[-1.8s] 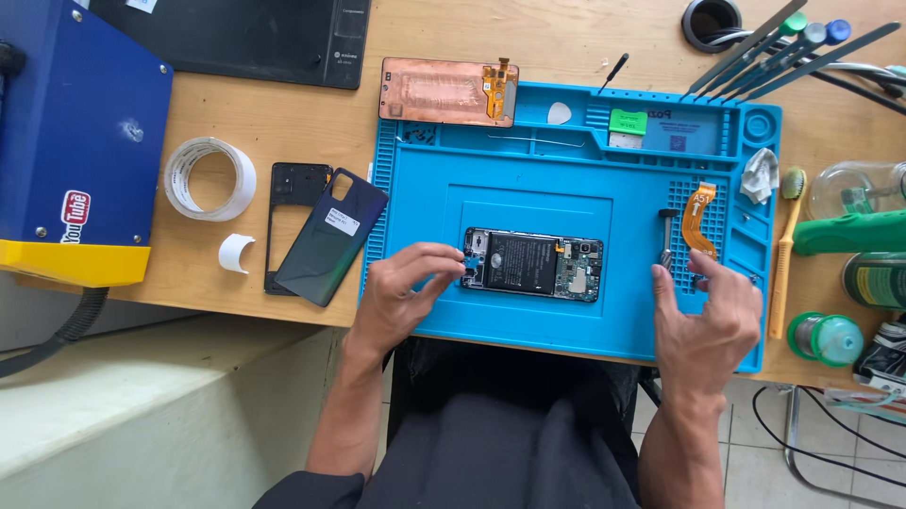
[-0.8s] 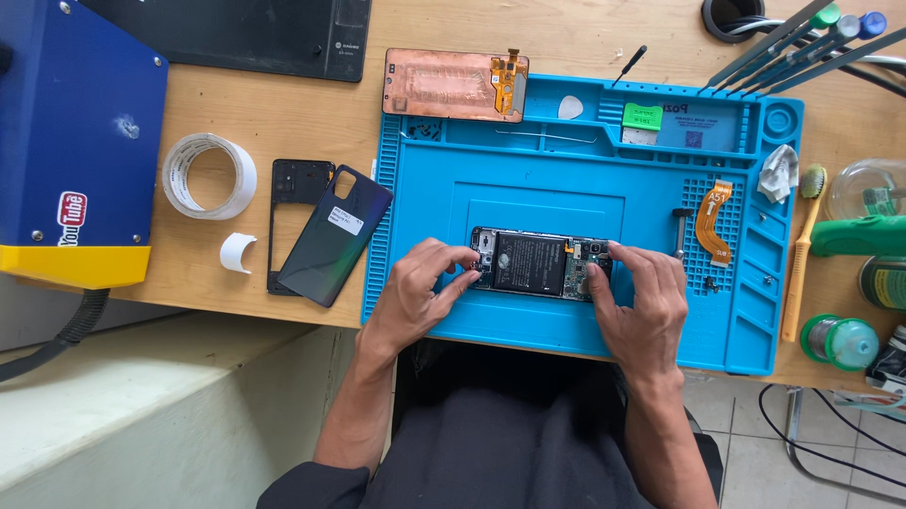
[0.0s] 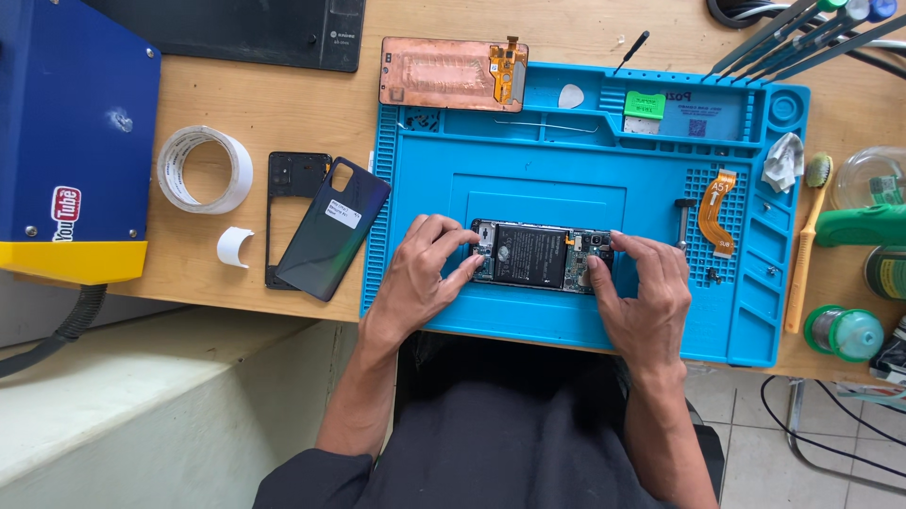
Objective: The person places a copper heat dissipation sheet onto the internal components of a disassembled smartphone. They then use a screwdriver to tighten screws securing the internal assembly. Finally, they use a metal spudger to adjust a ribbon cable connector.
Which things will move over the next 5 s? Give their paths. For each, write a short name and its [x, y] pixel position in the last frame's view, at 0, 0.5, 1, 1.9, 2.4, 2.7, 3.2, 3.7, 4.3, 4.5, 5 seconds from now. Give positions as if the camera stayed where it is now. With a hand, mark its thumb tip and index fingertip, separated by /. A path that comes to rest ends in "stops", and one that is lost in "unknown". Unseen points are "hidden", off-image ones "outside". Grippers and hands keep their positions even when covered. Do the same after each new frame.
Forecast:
orange ribbon flex cable: [708, 215] [708, 215] [708, 215] [708, 215] [708, 215] [708, 215] [708, 215] [720, 208] [586, 275] [567, 269] [529, 248]
left hand: [478, 255]/[480, 241] [478, 254]/[481, 239] [481, 262]/[482, 240] [483, 261]/[484, 244] [479, 257]/[481, 240] [473, 254]/[472, 234] [478, 256]/[475, 233] [471, 250]/[474, 229] [521, 318]/[515, 280] [539, 316]/[533, 292] [495, 267]/[508, 260]
right hand: [595, 256]/[612, 234] [597, 258]/[614, 236] [596, 258]/[614, 235] [574, 279]/[604, 235] [545, 302]/[577, 239] [514, 298]/[518, 246] [652, 241]/[671, 223] [713, 230]/[742, 212] [583, 286]/[605, 258] [558, 283]/[582, 257] [601, 264]/[607, 255]

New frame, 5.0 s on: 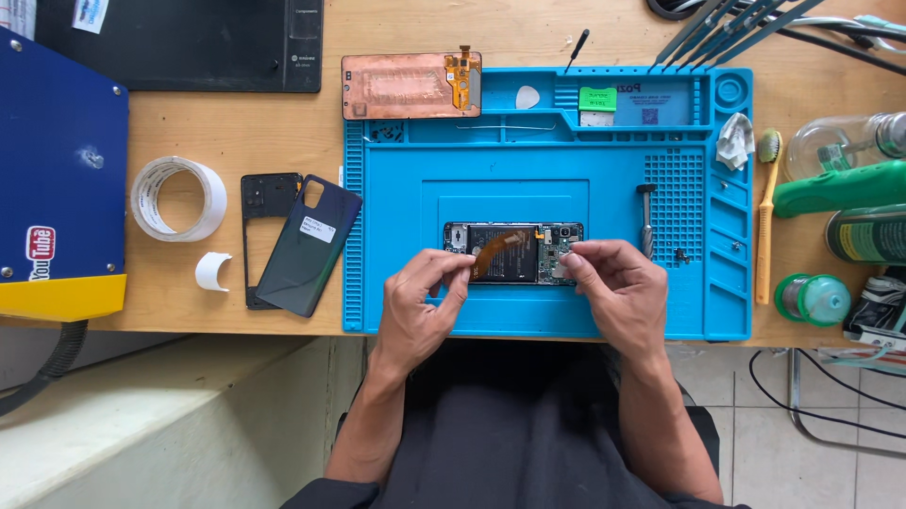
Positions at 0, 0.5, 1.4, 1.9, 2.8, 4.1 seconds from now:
orange ribbon flex cable: [495, 246] [509, 251] [515, 244] [515, 243] [511, 243] [503, 243]
left hand: [464, 268]/[476, 260] [476, 271]/[487, 262] [543, 294]/[538, 258] [542, 293]/[537, 258] [539, 291]/[532, 257] [549, 294]/[541, 261]
right hand: [568, 256]/[574, 246] [561, 244]/[572, 223] [555, 243]/[567, 221] [559, 243]/[568, 220] [568, 238]/[568, 219] [552, 241]/[561, 217]

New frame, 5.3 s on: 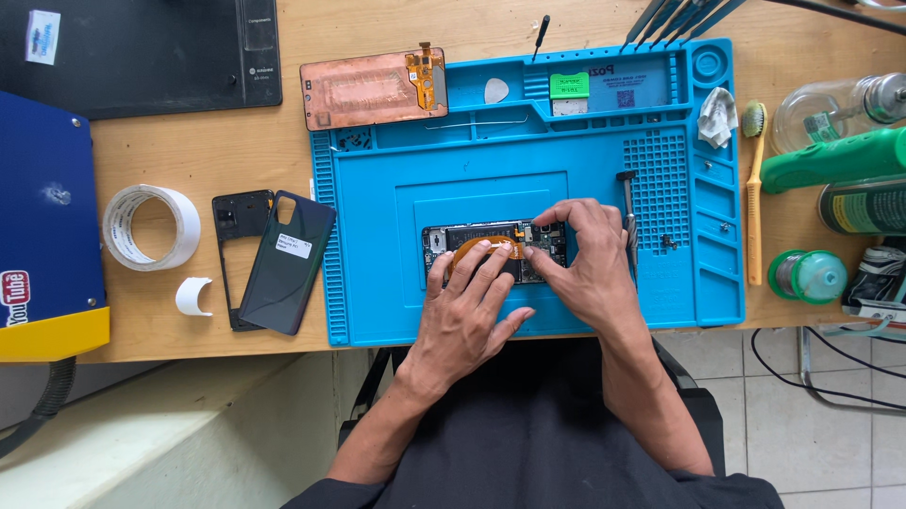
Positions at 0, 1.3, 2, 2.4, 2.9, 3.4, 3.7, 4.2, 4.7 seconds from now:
orange ribbon flex cable: [481, 242] [466, 250] stops
left hand: [533, 308]/[511, 277] [474, 320]/[451, 313] [464, 319]/[446, 321] [465, 316]/[445, 317] [462, 315]/[443, 317] [462, 313]/[441, 321] stops
right hand: [532, 250]/[536, 225] [446, 263]/[446, 229] [446, 263]/[448, 243] [444, 263]/[447, 241] [446, 268]/[446, 240] stops

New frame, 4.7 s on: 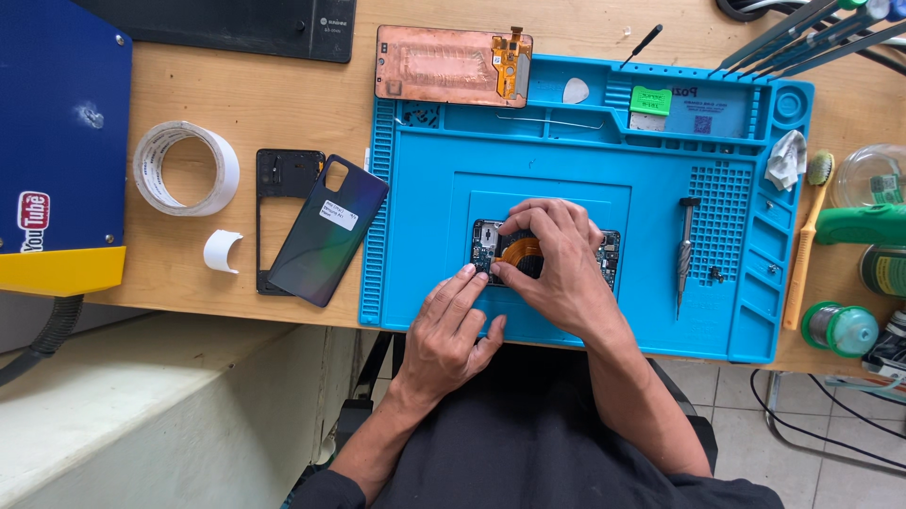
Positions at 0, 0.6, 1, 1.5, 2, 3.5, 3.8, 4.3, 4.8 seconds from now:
left hand: [507, 315]/[483, 321] [507, 317]/[483, 326] [507, 316]/[482, 326] [505, 316]/[482, 327] [509, 313]/[484, 324] [512, 318]/[486, 328] [515, 314]/[490, 324] [488, 300]/[467, 326] [507, 308]/[484, 319]

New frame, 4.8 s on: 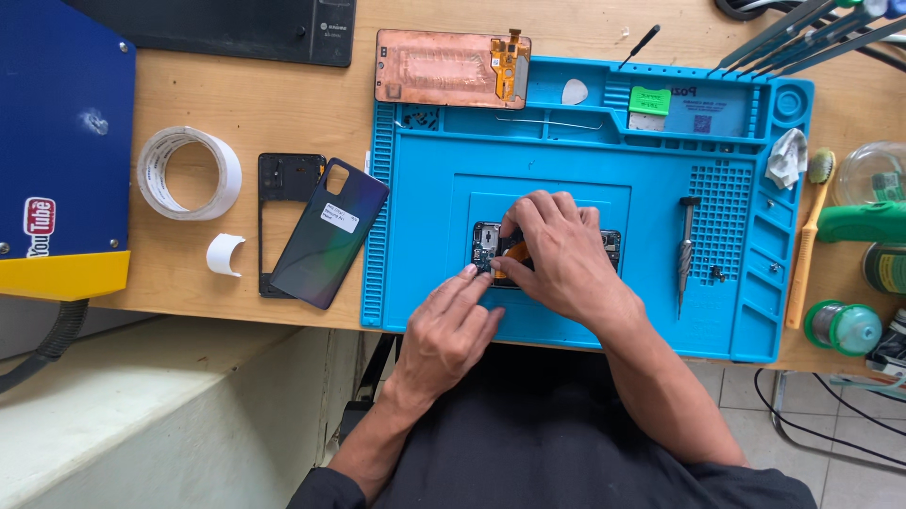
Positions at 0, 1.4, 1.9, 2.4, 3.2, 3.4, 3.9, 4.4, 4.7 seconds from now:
left hand: [510, 308]/[487, 319] [499, 297]/[499, 274] [499, 302]/[494, 275] [501, 305]/[497, 282] [502, 303]/[497, 278] [503, 306]/[498, 279] [498, 303]/[491, 280] [497, 305]/[489, 277] [494, 299]/[488, 268]
right hand: [502, 268]/[507, 235] [525, 311]/[525, 277] [511, 308]/[506, 273] stops

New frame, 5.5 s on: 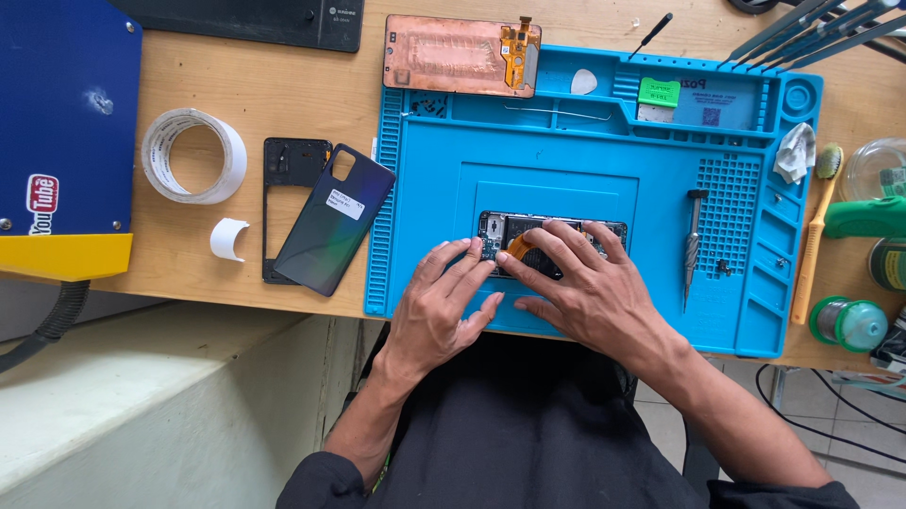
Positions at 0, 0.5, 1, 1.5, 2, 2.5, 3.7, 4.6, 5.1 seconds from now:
left hand: [503, 293]/[496, 261] [502, 292]/[494, 258] [502, 293]/[495, 259] [502, 290]/[498, 265] [505, 291]/[496, 268] [507, 292]/[496, 267] [520, 297]/[495, 268] [489, 285]/[480, 253] [470, 224]/[453, 189]
right hand: [515, 300]/[503, 264] [516, 299]/[505, 265] [512, 300]/[506, 265] [505, 297]/[503, 261] [505, 248]/[514, 218] [504, 250]/[511, 218] [503, 255]/[515, 222] [542, 248]/[555, 219] [588, 266]/[608, 244]

